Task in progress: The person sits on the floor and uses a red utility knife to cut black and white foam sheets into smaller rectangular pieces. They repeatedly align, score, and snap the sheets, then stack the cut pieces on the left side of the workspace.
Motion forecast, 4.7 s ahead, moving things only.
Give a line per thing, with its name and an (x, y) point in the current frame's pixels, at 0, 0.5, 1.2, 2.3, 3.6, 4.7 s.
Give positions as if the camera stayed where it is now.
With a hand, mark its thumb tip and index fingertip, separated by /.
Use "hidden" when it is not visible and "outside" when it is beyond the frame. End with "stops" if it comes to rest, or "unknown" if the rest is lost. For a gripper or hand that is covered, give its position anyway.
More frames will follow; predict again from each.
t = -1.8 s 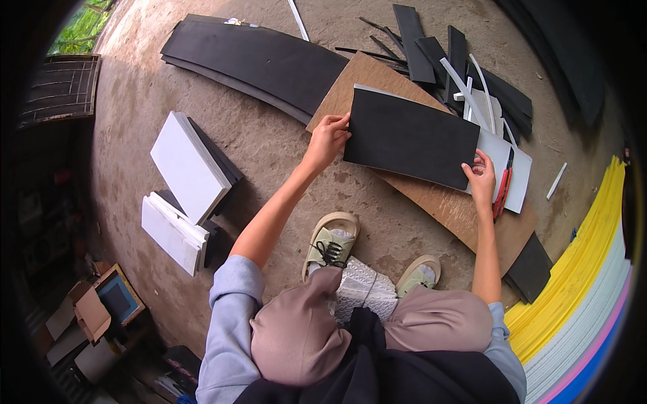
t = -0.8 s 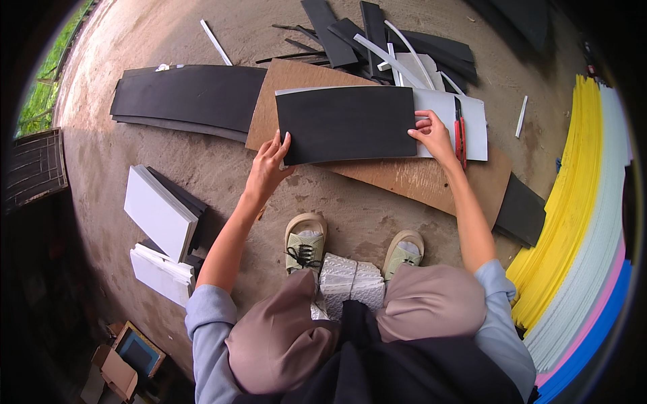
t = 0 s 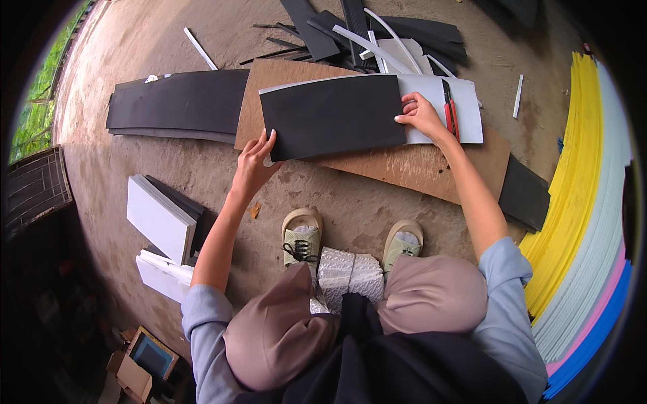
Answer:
black rectangular foam sheet: (333, 116) (332, 116) (327, 119) (333, 114) (292, 127) (288, 131)
large white foam sheet: (430, 93) (430, 93) (430, 93) (417, 92) (379, 112) (392, 109)
red utility knife: (451, 112) (451, 112) (451, 112) (451, 112) (406, 114) (364, 120)
left hand: (279, 163)/(276, 131) (280, 166)/(275, 131) (398, 151)/(388, 105) (282, 135)/(274, 125) (352, 158)/(339, 99) (355, 154)/(341, 96)
right hand: (395, 119)/(401, 102) (395, 117)/(401, 101) (394, 122)/(401, 107) (409, 116)/(414, 102) (403, 127)/(414, 115) (363, 127)/(372, 127)

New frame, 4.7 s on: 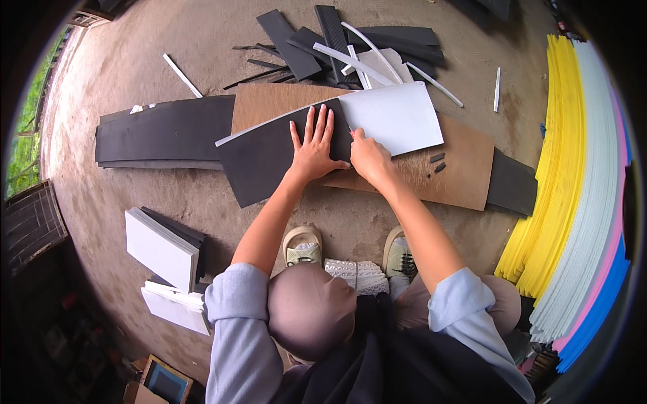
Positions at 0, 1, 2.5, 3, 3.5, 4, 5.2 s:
black rectangular foam sheet: (281, 153) (287, 145) (256, 137) (202, 104) stops
large white foam sheet: (376, 119) (376, 119) (376, 119) (376, 119) (302, 152) (278, 157) (276, 158)
small white foam piece: hidden hidden hidden hidden (408, 131) (413, 112) (416, 116)
red utility knife: (354, 135) (350, 110) (376, 122) (377, 119) (393, 136) (392, 174) (453, 145)
left hand: (347, 168)/(329, 113) (348, 174)/(328, 116) (321, 158)/(311, 114) (308, 117)/(301, 86) (336, 128)/(331, 109) (357, 153)/(359, 140) (346, 157)/(353, 149)
right hand: (353, 142)/(361, 140) (349, 120)/(357, 117) (370, 129)/(378, 129) (371, 126)/(378, 127) (384, 138)/(389, 143) (384, 173)/(392, 176) (436, 134)/(435, 140)

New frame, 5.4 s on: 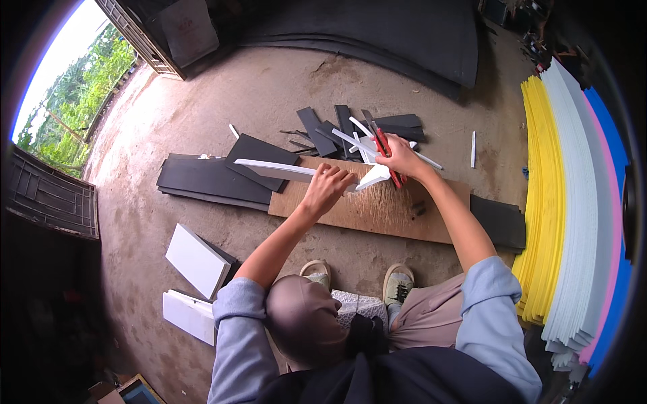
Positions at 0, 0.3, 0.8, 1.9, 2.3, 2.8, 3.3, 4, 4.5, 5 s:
black rectangular foam sheet: (261, 159) (261, 159) (261, 159) (261, 159) (261, 159) (261, 159) (256, 161) (320, 168) (325, 204) (327, 196)
large white foam sheet: (293, 173) (318, 163) (321, 190) (280, 210) (315, 204) (322, 192) (313, 173) stops
small white foam piece: (375, 175) (396, 214) (396, 214) (382, 192) (396, 166) (411, 156) stops
red utility knife: (384, 148) (394, 148) (381, 169) (371, 197) (382, 179) (387, 187) (396, 195) stops
left hand: (347, 183)/(354, 176) (314, 136)/(308, 123) (265, 137)/(262, 152) (233, 218)/(223, 208) (270, 224)/(262, 215) (283, 211)/(272, 204) (281, 178)/(262, 194) (292, 190)/(288, 192) (293, 222)/(282, 214) (293, 226)/(286, 214)
right hand: (376, 159)/(379, 145) (381, 150)/(382, 142) (361, 166)/(369, 154) (372, 212)/(383, 194) (384, 194)/(393, 180) (393, 197)/(398, 186) (368, 195)/(368, 181) (368, 177)/(371, 169) (378, 195)/(379, 188) (377, 191)/(378, 183)

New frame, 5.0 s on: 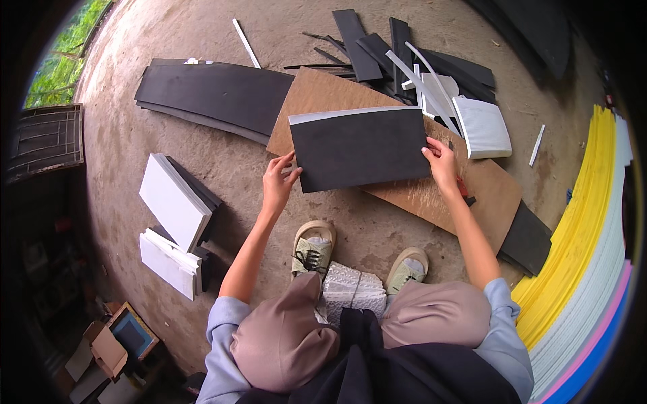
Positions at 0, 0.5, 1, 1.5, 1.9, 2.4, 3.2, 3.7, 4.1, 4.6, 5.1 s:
black rectangular foam sheet: (360, 148) (357, 145) (357, 146) (355, 148) (357, 147) (358, 148) (355, 145) (353, 146) (356, 149) (351, 98) (324, 133)
large white foam sheet: (344, 112) (344, 112) (344, 112) (344, 112) (344, 112) (344, 112) (344, 112) (345, 109) (341, 115) (351, 46) (342, 75)
red utility knife: (462, 187) (462, 187) (462, 187) (462, 187) (462, 187) (462, 187) (462, 187) (462, 187) (462, 187) (446, 168) (435, 156)
left hand: (301, 169)/(293, 151) (301, 171)/(293, 145) (311, 188)/(296, 149) (308, 191)/(299, 157) (308, 190)/(300, 157) (317, 192)/(300, 155) (384, 184)/(376, 141) (378, 169)/(375, 136) (375, 170)/(381, 142) (320, 138)/(286, 128) (310, 137)/(282, 120)
right hand: (423, 149)/(426, 137) (423, 154)/(427, 138) (422, 157)/(427, 141) (420, 157)/(426, 140) (420, 157)/(425, 140) (419, 156)/(424, 142) (414, 157)/(424, 147) (412, 136)/(428, 126) (419, 128)/(418, 123) (433, 127)/(439, 115) (435, 167)/(449, 158)

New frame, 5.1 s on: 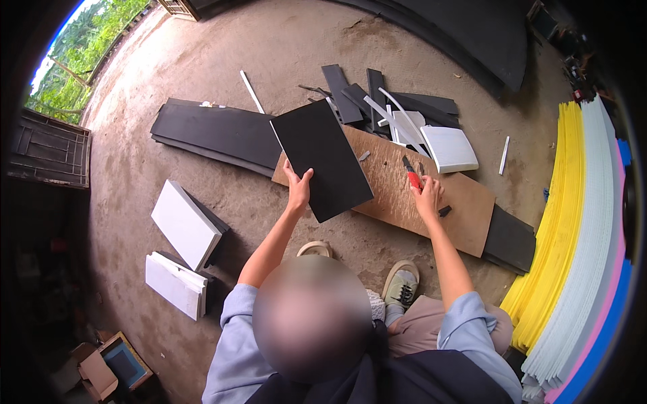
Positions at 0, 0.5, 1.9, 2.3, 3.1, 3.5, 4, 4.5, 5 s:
large white foam sheet: (335, 113) (347, 150) (334, 127) (334, 127) (334, 127) (334, 127) (334, 127) (336, 122) (337, 135)
red utility knife: (413, 179) (403, 174) (356, 163) (374, 214) (332, 114) (353, 158) (377, 215) (364, 160) (361, 145)
left hand: (311, 168)/(288, 156) (308, 178)/(283, 167) (343, 190)/(322, 141) (342, 188)/(320, 141) unknown
right hand: (415, 188)/(425, 178) (399, 168)/(399, 170) (359, 167)/(364, 170) (376, 220)/(381, 221) (334, 120)/(341, 124) (350, 145)/(354, 154) (378, 221)/(384, 223) (355, 162)/(361, 159) (349, 152)/(356, 145)

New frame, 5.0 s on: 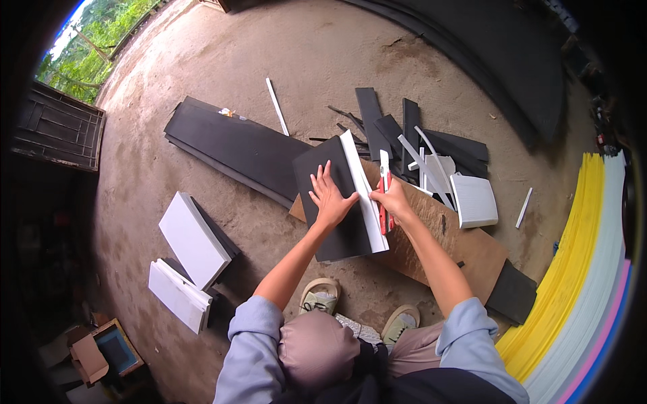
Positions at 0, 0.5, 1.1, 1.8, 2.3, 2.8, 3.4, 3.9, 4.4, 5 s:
black rectangular foam sheet: (330, 200) (300, 273) stops
large white foam sheet: (364, 192) (414, 221) (381, 262) (380, 272) (378, 277) (382, 290) (383, 297) (383, 287) (369, 272) (367, 275)
red utility knife: (384, 192) (469, 202) (436, 241) (435, 241) (429, 239) (429, 266) (423, 273) (417, 277) (421, 287) hidden
left hand: (361, 195)/(328, 163) (382, 140)/(361, 95) (400, 207)/(400, 188) (419, 201)/(417, 190) (414, 211)/(409, 195) (419, 223)/(413, 212) (428, 232)/(422, 210) (429, 223)/(423, 210) (422, 220)/(418, 205) (424, 225)/(420, 215)
right hand: (369, 194)/(378, 188) (450, 201)/(462, 194) (434, 236)/(443, 229) (430, 239)/(440, 235) (425, 240)/(433, 239) (430, 250)/(432, 244) (425, 255)/(423, 245) (417, 243)/(420, 237) (418, 247)/(420, 240) (408, 238)/(408, 233)

